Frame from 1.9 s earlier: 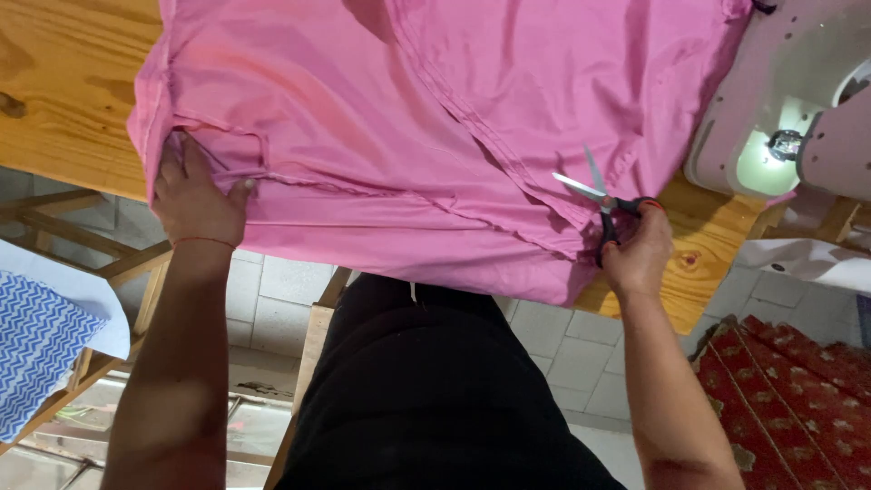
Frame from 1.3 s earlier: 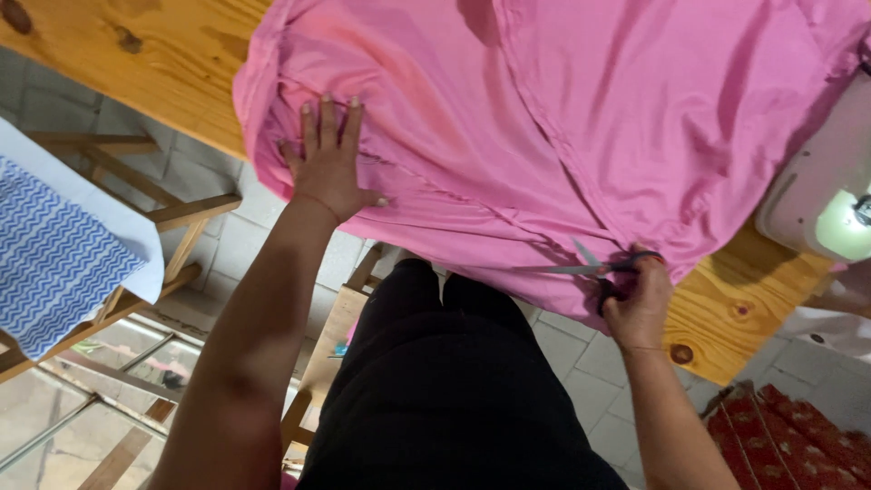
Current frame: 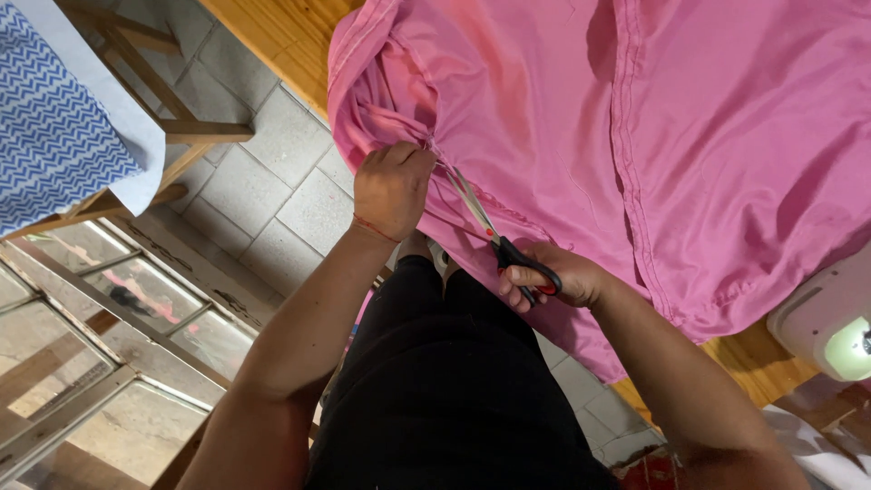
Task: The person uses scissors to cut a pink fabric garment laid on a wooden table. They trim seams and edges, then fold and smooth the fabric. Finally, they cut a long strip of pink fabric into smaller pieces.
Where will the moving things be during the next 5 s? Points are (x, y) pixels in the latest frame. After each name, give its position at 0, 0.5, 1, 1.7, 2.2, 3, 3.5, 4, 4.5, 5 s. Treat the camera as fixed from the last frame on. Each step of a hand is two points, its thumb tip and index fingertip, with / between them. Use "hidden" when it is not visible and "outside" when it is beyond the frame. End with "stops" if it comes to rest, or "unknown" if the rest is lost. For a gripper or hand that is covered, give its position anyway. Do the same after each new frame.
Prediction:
black and red scissors: (495, 240) (482, 222) (480, 219) (466, 209) (462, 203) (467, 213) (468, 189) (705, 327) (718, 380) (724, 386)
pink fabric garment: (599, 157) (592, 153) (592, 151) (592, 152) (592, 147) (595, 145) (594, 144) (609, 155) (559, 129) (578, 136)
left hand: (427, 162)/(427, 165) (431, 161)/(430, 163) (431, 160)/(433, 164) (416, 148)/(417, 145) (418, 149)/(419, 145) (406, 138)/(407, 135) (385, 131)/(385, 119) (353, 75)/(349, 54) (330, 66)/(299, 52) (320, 62)/(308, 48)
right hand: (501, 272)/(503, 289) (474, 254)/(486, 268) (473, 256)/(486, 266) (460, 236)/(470, 257) (454, 238)/(466, 254) (468, 246)/(470, 265) (462, 226)/(464, 243) (659, 347)/(661, 363) (688, 393)/(697, 403) (565, 352)/(579, 349)

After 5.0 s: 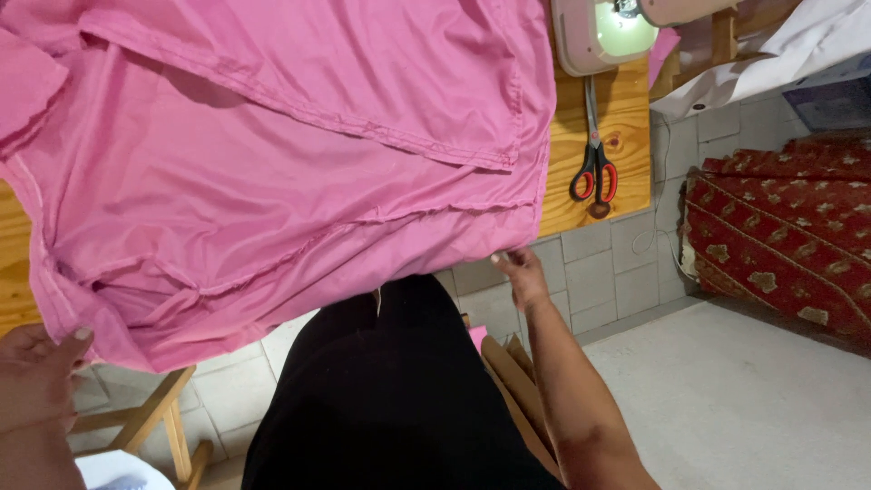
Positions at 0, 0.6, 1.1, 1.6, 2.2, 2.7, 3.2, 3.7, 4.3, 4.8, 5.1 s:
black and red scissors: (595, 150) (595, 150) (594, 141) (592, 167) (577, 202) (561, 205) (553, 193) (587, 187) (567, 187) (527, 167) (527, 163)
pink fabric garment: (293, 143) (292, 138) (311, 116) (333, 112) (342, 108) (341, 107) (341, 106) (340, 103) (334, 106) (347, 91) (351, 89)
left hand: (87, 324)/(67, 328) (82, 298)/(35, 270) (416, 155)/(420, 148) (494, 159)/(490, 160) (492, 185)/(491, 181) (507, 201)/(505, 197) (508, 205)/(506, 201) (470, 185)/(487, 171) (498, 140)/(501, 132) (495, 123)/(503, 110) (498, 118)/(505, 105)
right hand: (491, 257)/(498, 242) (539, 223)/(528, 230) (576, 144)/(613, 126) (588, 169)/(589, 156) (549, 185)/(544, 189) (534, 202)/(538, 201) (518, 186)/(526, 186) (560, 172)/(559, 172) (555, 168)/(546, 165) (505, 148)/(500, 146) (505, 140)/(501, 140)

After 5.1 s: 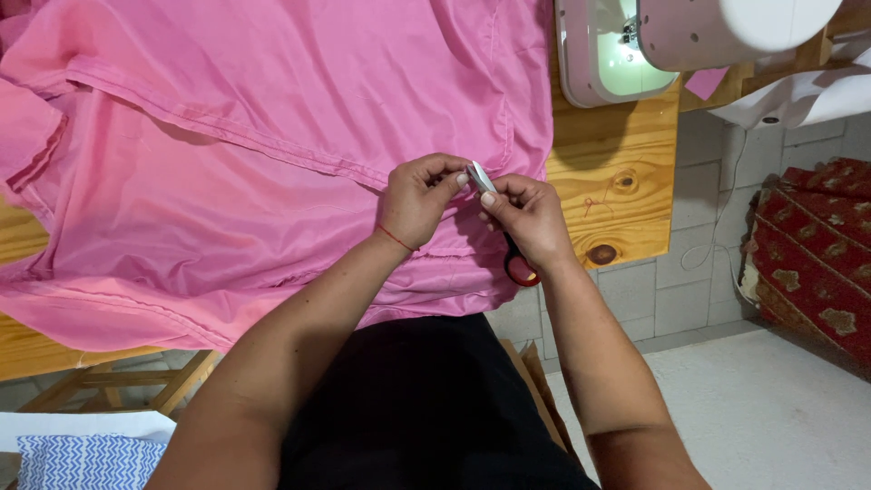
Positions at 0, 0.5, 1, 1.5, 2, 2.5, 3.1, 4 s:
black and red scissors: (502, 220) (520, 221) (613, 190) (595, 180) (589, 180) (591, 194) stops
pink fabric garment: (299, 152) (301, 148) (283, 159) (283, 159) (283, 159) (277, 149) (279, 172) (185, 152)
left hand: (467, 175)/(474, 162) (466, 176)/(474, 164) (440, 232)/(462, 209) (371, 190)/(379, 172) (495, 231)/(496, 236) (142, 179)/(72, 161) (47, 250)/outside outside
right hand: (480, 193)/(478, 191) (512, 186)/(501, 184) (600, 168)/(612, 142) (584, 160)/(594, 133) (577, 162)/(581, 140) (434, 213)/(449, 153) (429, 184)/(435, 124) (408, 160)/(423, 113)

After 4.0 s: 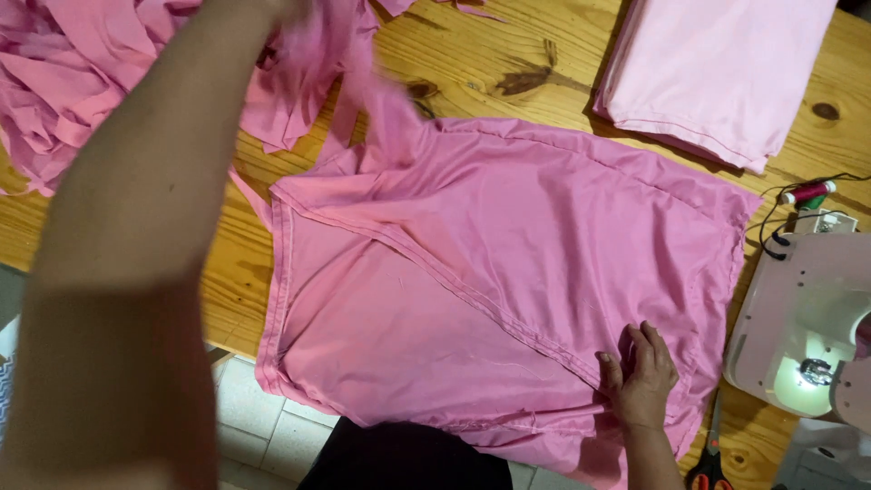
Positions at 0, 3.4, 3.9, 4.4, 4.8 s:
pink fabric garment: (497, 279) (458, 229) (470, 222) (486, 233) (458, 250)
right hand: (604, 354)/(631, 328) (800, 238)/(809, 236) (744, 188)/(773, 157) (672, 262)/(721, 252) (653, 347)/(697, 337)

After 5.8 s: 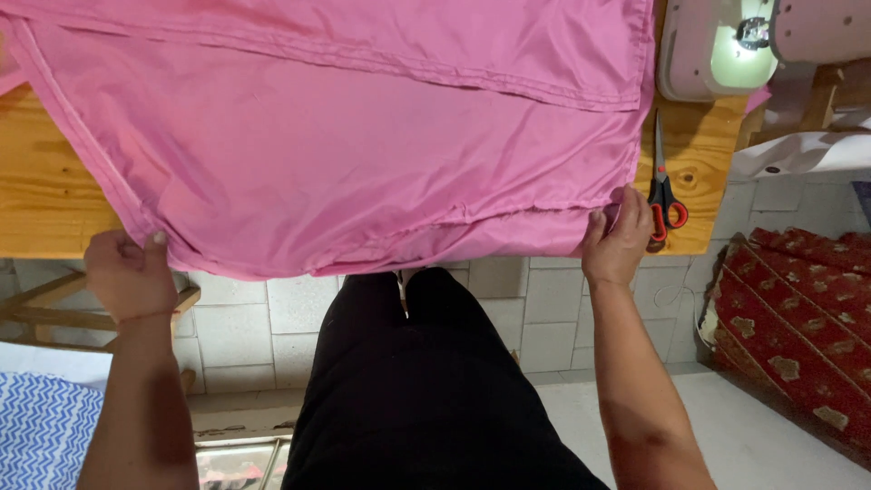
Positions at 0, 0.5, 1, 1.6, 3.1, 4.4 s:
pink fabric garment: (367, 102) (367, 123) (384, 125) (406, 129) (362, 77) (358, 74)
left hand: (159, 233)/(137, 245) (118, 246)/(102, 257) (233, 261)/(204, 246) (201, 291)/(204, 301) (293, 342)/(304, 330) (102, 245)/(125, 259)
right hand: (599, 213)/(627, 186) (610, 226)/(635, 205) (572, 252)/(588, 235) (545, 300)/(546, 301) (492, 142)/(525, 78) (619, 203)/(636, 197)

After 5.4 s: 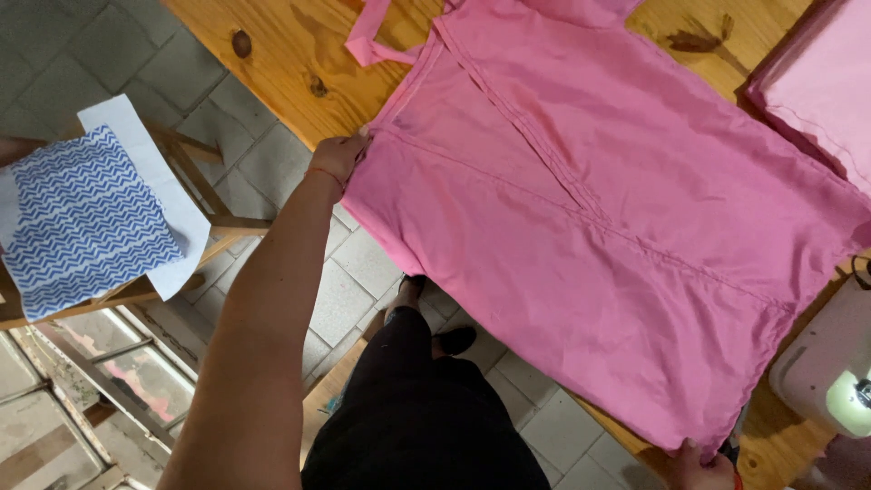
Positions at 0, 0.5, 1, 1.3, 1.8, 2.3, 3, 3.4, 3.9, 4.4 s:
pink fabric garment: (599, 204) (583, 195) (555, 179) (569, 173) (566, 171) (572, 180) (571, 183) (570, 183) (566, 179) (562, 177)
left hand: (373, 132)/(364, 150) (349, 105)/(348, 108) (330, 103)/(319, 114) (350, 99)/(333, 103) (339, 106)/(325, 115) (343, 109)/(357, 77) (358, 105)/(354, 96) (359, 108)/(353, 95) (372, 99)/(357, 81) (423, 204)/(436, 147)
right hand: (692, 436)/(695, 457) (681, 459)/(671, 467) (663, 451)/(659, 452) (681, 429)/(686, 435) (768, 325)/(765, 328) (737, 282)/(753, 269) (717, 278)/(725, 274) (719, 289)/(725, 286) (745, 283)/(746, 283) (592, 306)/(657, 278)

